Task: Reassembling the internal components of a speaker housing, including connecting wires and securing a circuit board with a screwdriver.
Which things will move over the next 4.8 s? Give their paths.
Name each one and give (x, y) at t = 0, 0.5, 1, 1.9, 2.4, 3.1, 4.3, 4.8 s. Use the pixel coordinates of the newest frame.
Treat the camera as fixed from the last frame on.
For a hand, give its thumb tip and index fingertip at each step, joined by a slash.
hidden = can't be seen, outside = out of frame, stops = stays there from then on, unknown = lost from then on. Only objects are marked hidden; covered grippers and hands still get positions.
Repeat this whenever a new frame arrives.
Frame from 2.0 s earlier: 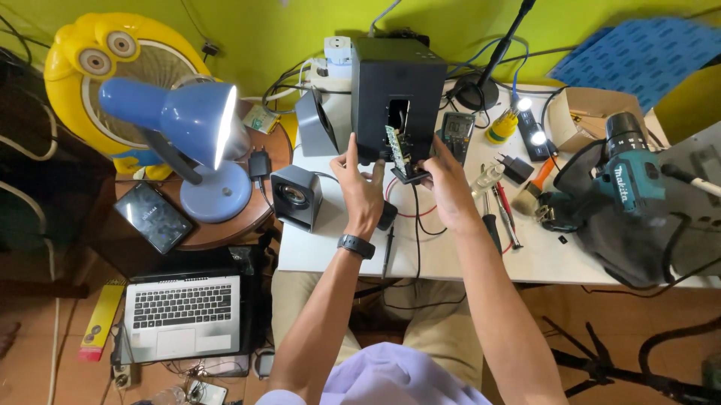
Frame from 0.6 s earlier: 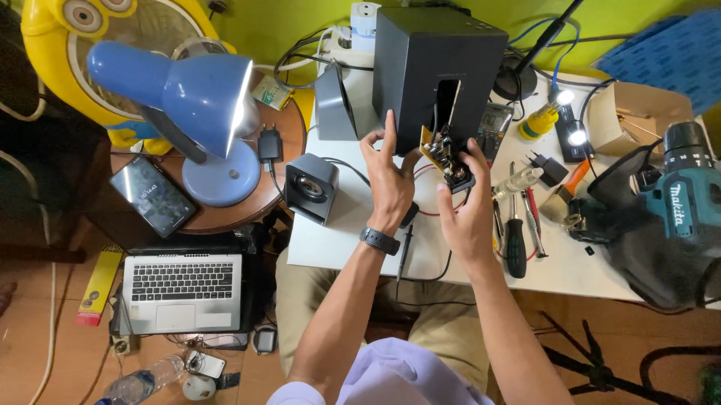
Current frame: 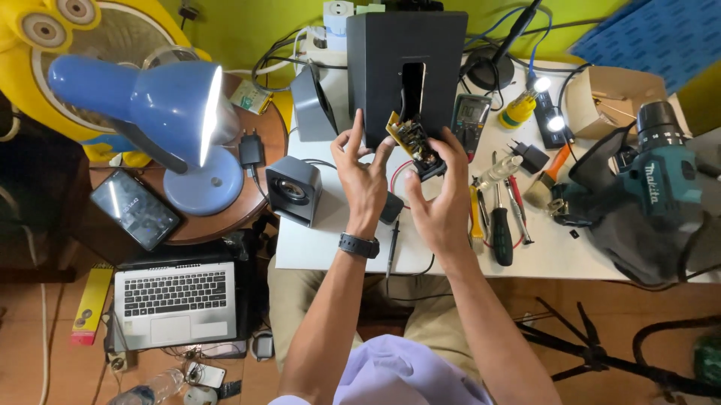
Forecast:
black speaker housing: (406, 79) (428, 76) (431, 76) (403, 78) (401, 80) (453, 91) (438, 98) (441, 93)
circuit board with black panel: (415, 144) (449, 156) (449, 158) (402, 147) (400, 158) (445, 184) (432, 190) (438, 188)
left hand: (391, 140)/(354, 113) (418, 143)/(388, 108) (418, 146)/(388, 109) (374, 148)/(351, 117) (373, 153)/(351, 121) (415, 162)/(397, 125) (400, 169)/(380, 136) (409, 167)/(389, 134)
right hand: (410, 171)/(433, 139) (441, 181)/(460, 157) (440, 183)/(461, 159) (397, 178)/(412, 148) (391, 189)/(407, 163) (426, 207)/(458, 183) (415, 218)/(442, 186) (421, 214)/(452, 183)

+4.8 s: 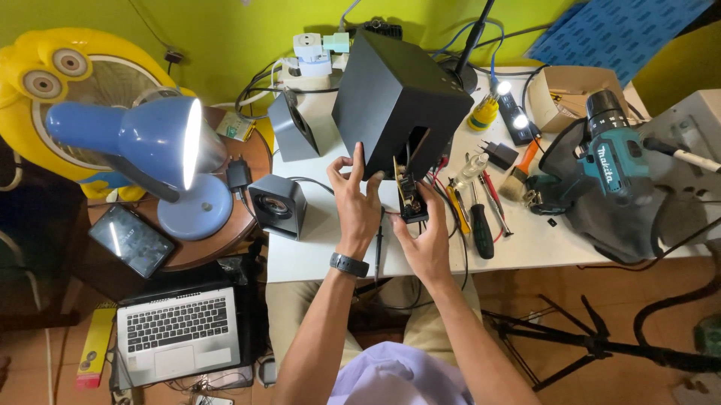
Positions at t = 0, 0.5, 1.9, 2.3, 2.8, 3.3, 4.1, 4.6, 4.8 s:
black speaker housing: (400, 104) (396, 104) (388, 103) (385, 102) (383, 111) (387, 116) (383, 120) (396, 130) (399, 137)
circuit board with black panel: (407, 189) (407, 185) (395, 184) (395, 190) (381, 196) (355, 194) (363, 200) (374, 207) (383, 215)
left hand: (381, 173)/(358, 144) (374, 172)/(350, 144) (372, 171)/(345, 145) (370, 174)/(343, 146) (354, 177)/(335, 152) (344, 176)/(332, 159) (336, 170)/(329, 157) (347, 179)/(340, 167) (353, 189)/(344, 175)
right hand: (394, 215)/(419, 183) (428, 207)/(440, 178) (398, 215)/(422, 172) (400, 220)/(423, 174) (392, 227)/(413, 181) (361, 231)/(396, 184) (406, 196)/(418, 187) (424, 178)/(435, 171) (450, 158)/(415, 155)

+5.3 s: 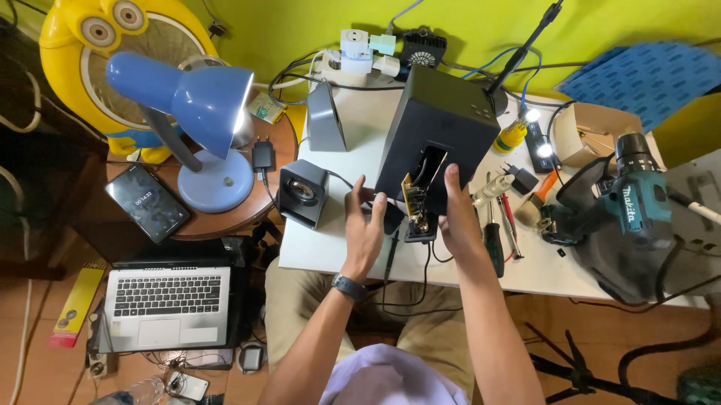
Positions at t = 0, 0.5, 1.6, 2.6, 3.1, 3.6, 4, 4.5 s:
circuit board with black panel: (417, 207) (435, 192) (427, 195) (439, 192) stops
black wired volume controller: (392, 218) (392, 218) (392, 218) (391, 219) (371, 221) (357, 225) (356, 231) (343, 235)
left hand: (380, 194)/(362, 176) (450, 221)/(408, 190) (413, 214)/(406, 190) (406, 223)/(386, 202) (378, 240)/(368, 206) (363, 248)/(364, 220) (359, 249)/(355, 220) (339, 254)/(344, 226)
right hand: (449, 155)/(460, 169) (456, 128)/(442, 149) (453, 120)/(430, 164) (460, 125)/(435, 155) (466, 127)/(439, 153) (469, 120)/(438, 152) (469, 123)/(437, 164) (467, 121)/(434, 161)

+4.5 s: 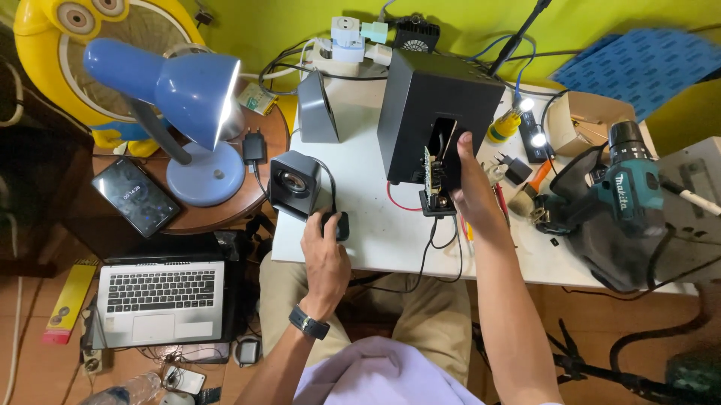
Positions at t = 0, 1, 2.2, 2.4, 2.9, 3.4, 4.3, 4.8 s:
black speaker housing: (438, 118) (433, 110) (430, 103) stops
circuit board with black panel: (434, 181) (415, 162) (408, 153) stops
black wired volume controller: (337, 226) (325, 217) stops
left hand: (333, 246)/(338, 217) (416, 183)/(373, 147) (401, 161)/(374, 131) (400, 165)/(375, 132) (402, 157)/(376, 129) (402, 159)/(377, 130) stops

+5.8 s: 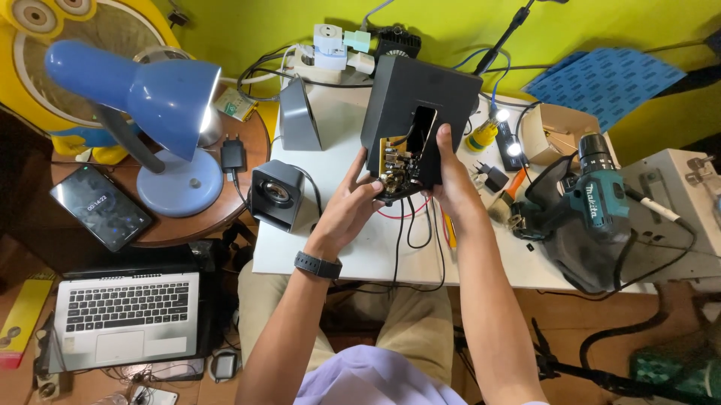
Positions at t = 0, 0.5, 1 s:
circuit board with black panel: (397, 168) (398, 170) (390, 182)
right hand: (443, 114)/(419, 156) (437, 125)/(420, 159) (417, 168)/(454, 151)

